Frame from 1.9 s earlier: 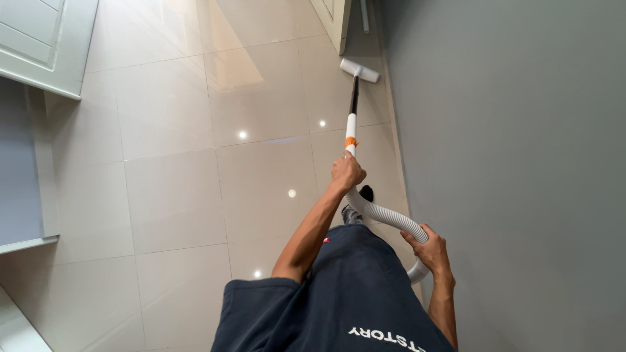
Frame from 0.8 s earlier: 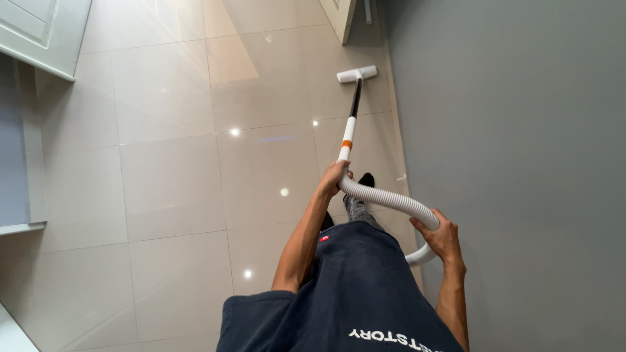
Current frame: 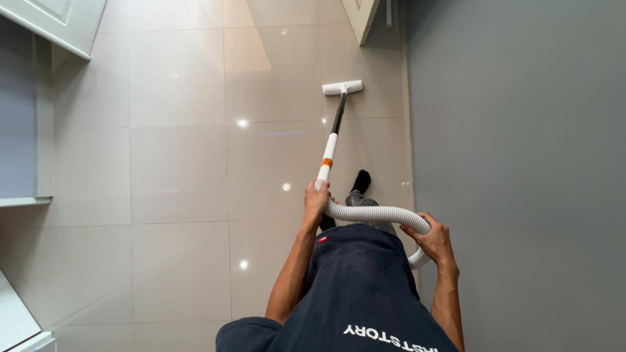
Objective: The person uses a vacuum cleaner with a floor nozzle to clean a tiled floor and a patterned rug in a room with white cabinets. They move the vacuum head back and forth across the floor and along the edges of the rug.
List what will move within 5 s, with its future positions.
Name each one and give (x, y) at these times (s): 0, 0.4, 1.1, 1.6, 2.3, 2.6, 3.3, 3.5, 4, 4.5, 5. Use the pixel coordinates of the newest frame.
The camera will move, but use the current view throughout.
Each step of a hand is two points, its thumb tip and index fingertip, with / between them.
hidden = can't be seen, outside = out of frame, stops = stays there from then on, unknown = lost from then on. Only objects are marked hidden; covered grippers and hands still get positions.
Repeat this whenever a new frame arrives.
white vacuum cleaner with wand and hose: (327, 162) (331, 130) (343, 92) (338, 67) (304, 59) (284, 57) (268, 24) (269, 12) outside outside outside
left hand: (328, 182)/(323, 178) (336, 150)/(334, 152) (350, 117)/(341, 113) (345, 94)/(337, 92) (313, 90)/(299, 85) (295, 92)/(280, 82) (276, 51)/(265, 43) (276, 36)/(266, 32) (269, 1)/(258, 5) outside outside
right hand: (401, 228)/(412, 219) (406, 200)/(413, 198) (432, 141)/(437, 138) (430, 114)/(438, 110) (379, 106)/(390, 103) (348, 105)/(361, 100) (326, 88)/(340, 86) (328, 76)/(343, 75) (325, 19)/(339, 20) outside outside

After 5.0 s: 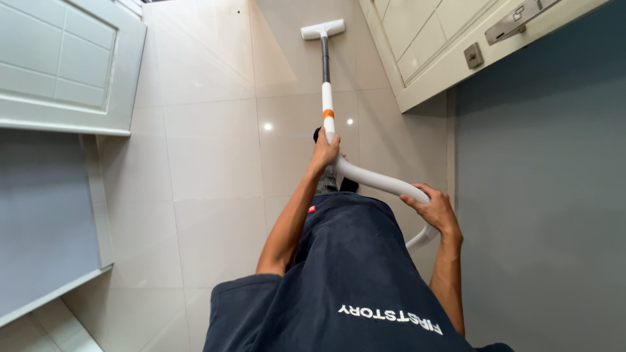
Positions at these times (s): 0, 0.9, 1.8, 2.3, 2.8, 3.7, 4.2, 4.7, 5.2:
white vacuum cleaner with wand and hose: (328, 114) (343, 68) (337, 75) (335, 66) (324, 80) (315, 60) (297, 84) (285, 85) (276, 73)
left hand: (338, 137)/(327, 128) (355, 94)/(340, 85) (343, 105)/(330, 94) (342, 88)/(326, 81) (329, 106)/(318, 102) (329, 82)/(316, 87) (302, 111)/(295, 107) (289, 109)/(278, 107) (279, 94)/(270, 96)
right hand: (400, 198)/(410, 190) (384, 176)/(392, 172) (389, 168)/(396, 161) (384, 166)/(392, 159) (385, 168)/(393, 158) (372, 148)/(378, 143) (370, 151)/(373, 142) (359, 132)/(364, 119) (348, 118)/(357, 113)

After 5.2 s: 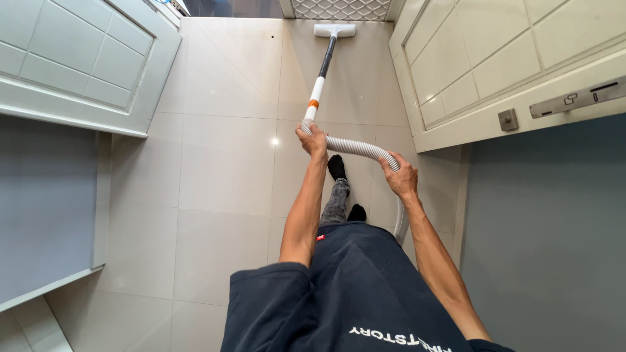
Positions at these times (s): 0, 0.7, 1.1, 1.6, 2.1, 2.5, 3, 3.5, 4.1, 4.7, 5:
white vacuum cleaner with wand and hose: (313, 104) (303, 101) (299, 98) (299, 119) (295, 157) (301, 152) (267, 172) (238, 209) (232, 259) (258, 311) (259, 304)
left hand: (311, 124)/(301, 123) (306, 122)/(295, 120) (303, 119)/(291, 118) (305, 140)/(295, 135) (300, 177)/(280, 172) (313, 173)/(294, 164) (275, 197)/(258, 183) (245, 235)/(230, 221) (234, 289)/(219, 275) (265, 336)/(260, 321) (266, 307)/(269, 304)
right hand: (380, 158)/(388, 154) (374, 164)/(380, 157) (368, 164)/(376, 156) (366, 184)/(371, 173) (370, 218)/(371, 202) (371, 231)/(376, 216) (320, 257)/(329, 247) (293, 292)/(305, 278) (298, 320)/(305, 302) outside outside

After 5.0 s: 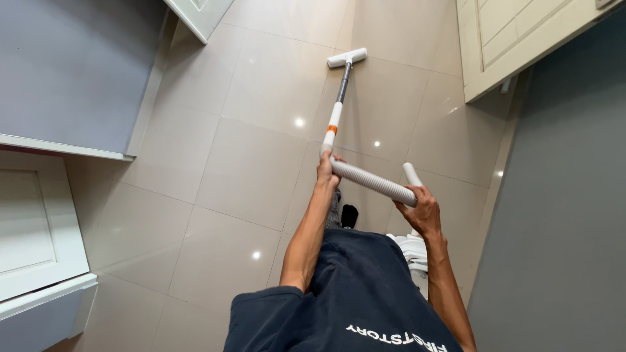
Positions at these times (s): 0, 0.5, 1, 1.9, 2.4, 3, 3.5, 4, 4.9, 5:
white vacuum cleaner with wand and hose: (333, 129) (314, 148) (320, 134) (307, 83) (311, 58) (332, 45) (344, 54) (313, 56) (295, 74) (305, 83)
left hand: (330, 148)/(332, 150) (309, 168)/(312, 170) (324, 158)/(325, 160) (323, 108)/(327, 113) (329, 83)/(332, 89) (351, 65)/(349, 72) (365, 78)/(363, 86) (327, 81)/(336, 87) (308, 89)/(318, 98) (319, 102)/(330, 110)
right hand: (395, 200)/(405, 188) (383, 207)/(390, 192) (398, 194)/(406, 176) (391, 130)/(399, 114) (399, 109)/(407, 93) (429, 85)/(435, 67) (452, 84)/(453, 63) (413, 91)/(412, 73) (391, 116)/(385, 104) (409, 112)/(405, 99)

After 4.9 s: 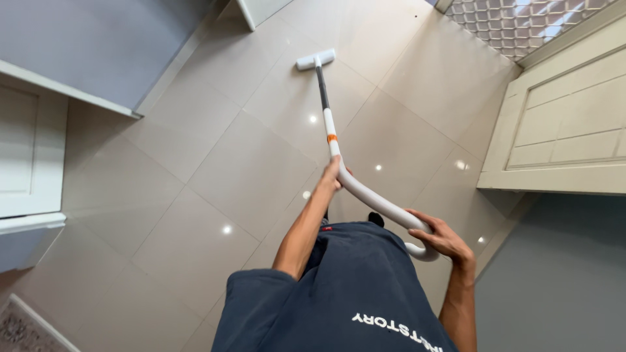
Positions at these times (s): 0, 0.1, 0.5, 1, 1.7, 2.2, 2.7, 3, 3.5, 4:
white vacuum cleaner with wand and hose: (332, 138) (338, 150) (332, 149) (336, 188) (346, 201) (326, 200) (296, 182) (285, 192) (255, 169) (240, 182)
left hand: (339, 150)/(345, 159) (344, 165)/(351, 174) (338, 159)/(345, 170) (343, 195)/(348, 200) (359, 217)/(361, 217) (343, 213)/(342, 213) (319, 189)/(318, 193) (309, 202)/(310, 201) (279, 174)/(282, 176) (268, 191)/(270, 191)
right hand: (409, 232)/(407, 211) (427, 235)/(427, 215) (424, 216)/(425, 197) (448, 230)/(444, 211) (455, 223)/(446, 206) (436, 212)/(431, 200) (400, 201)/(399, 187) (387, 202)/(389, 188) (346, 198)/(354, 183) (312, 190)/(316, 174)

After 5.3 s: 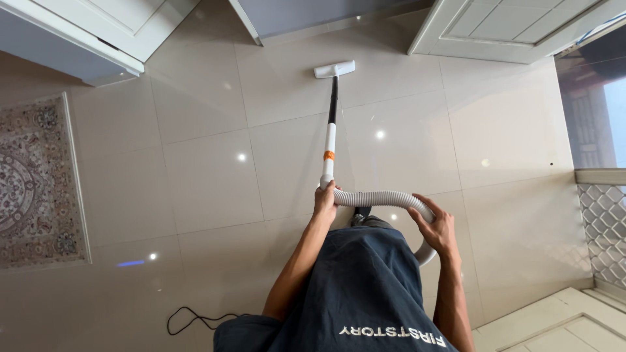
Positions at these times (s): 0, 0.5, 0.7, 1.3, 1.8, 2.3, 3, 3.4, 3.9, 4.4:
white vacuum cleaner with wand and hose: (329, 155) (336, 122) (336, 143) (324, 135) (321, 141) (326, 166) (326, 166) (325, 140) (320, 143) (319, 148)
left hand: (333, 180)/(334, 181) (340, 141)/(341, 142) (343, 166)/(344, 168) (333, 151)/(321, 145) (324, 160)/(321, 156) (334, 186)/(325, 183) (331, 186)/(329, 185) (331, 155)/(331, 157) (323, 157)/(322, 158) (321, 163)/(321, 165)
right hand: (409, 209)/(414, 196) (414, 183)/(420, 169) (425, 189)/(424, 184) (402, 193)/(403, 174) (396, 191)/(400, 174) (405, 204)/(407, 185) (410, 195)/(419, 173) (409, 185)/(418, 167) (394, 183)/(404, 166) (394, 191)/(404, 174)

